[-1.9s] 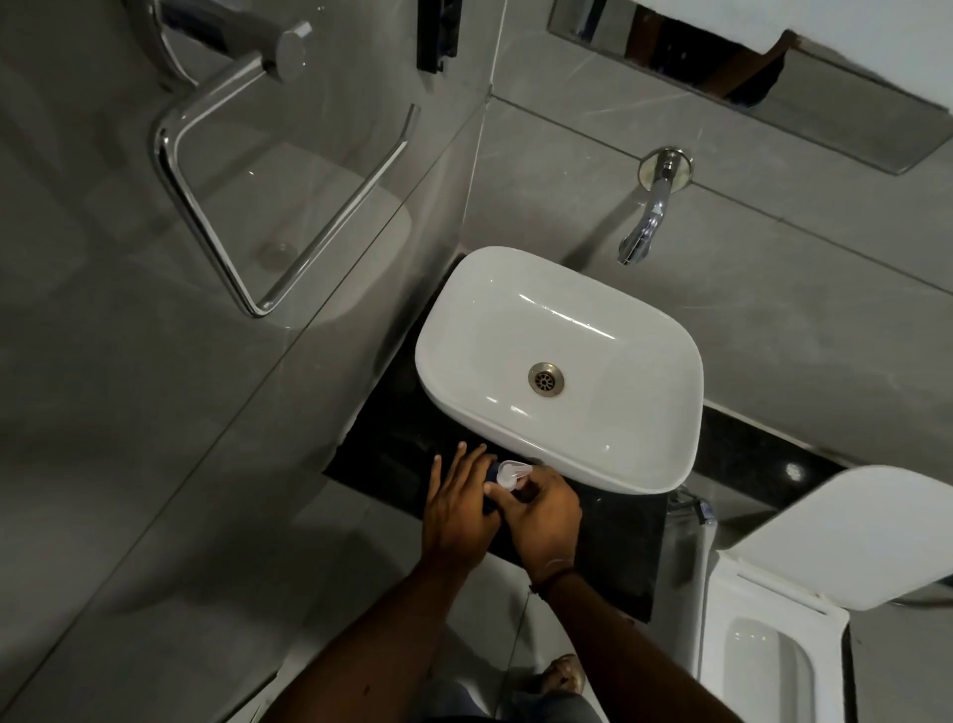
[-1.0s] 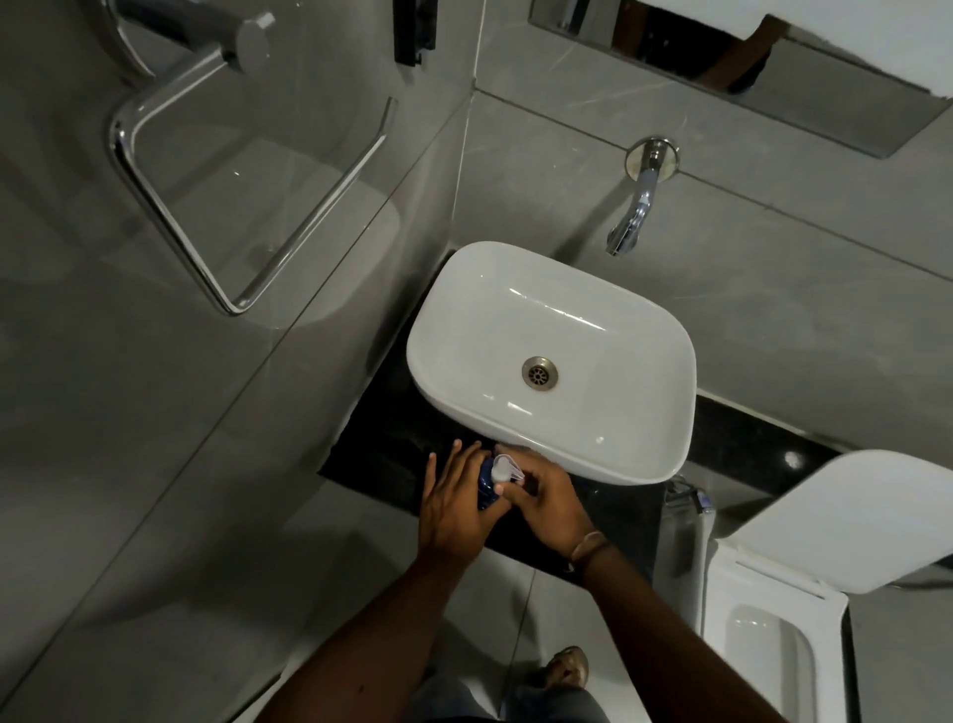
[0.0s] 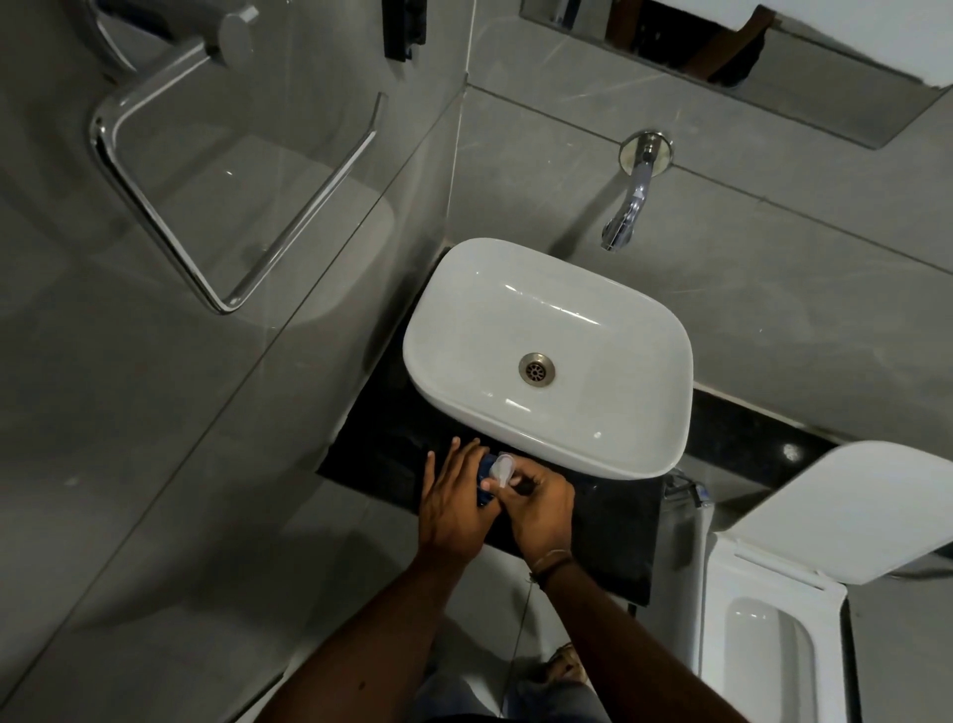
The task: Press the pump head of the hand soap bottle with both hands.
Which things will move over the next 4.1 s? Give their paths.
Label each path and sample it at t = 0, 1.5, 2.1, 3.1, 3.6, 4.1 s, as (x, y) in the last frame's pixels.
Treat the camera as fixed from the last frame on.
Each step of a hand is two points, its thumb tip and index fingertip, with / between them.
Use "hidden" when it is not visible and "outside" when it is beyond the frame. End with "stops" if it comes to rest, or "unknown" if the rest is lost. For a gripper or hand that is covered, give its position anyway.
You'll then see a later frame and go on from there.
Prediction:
left hand: (493, 489)/(479, 447) (487, 495)/(478, 448) (490, 489)/(478, 447) (519, 489)/(484, 450) stops
right hand: (486, 483)/(492, 466) (479, 487)/(495, 471) (486, 501)/(493, 467) (512, 477)/(481, 472) (528, 476)/(513, 449) (518, 478)/(502, 476)

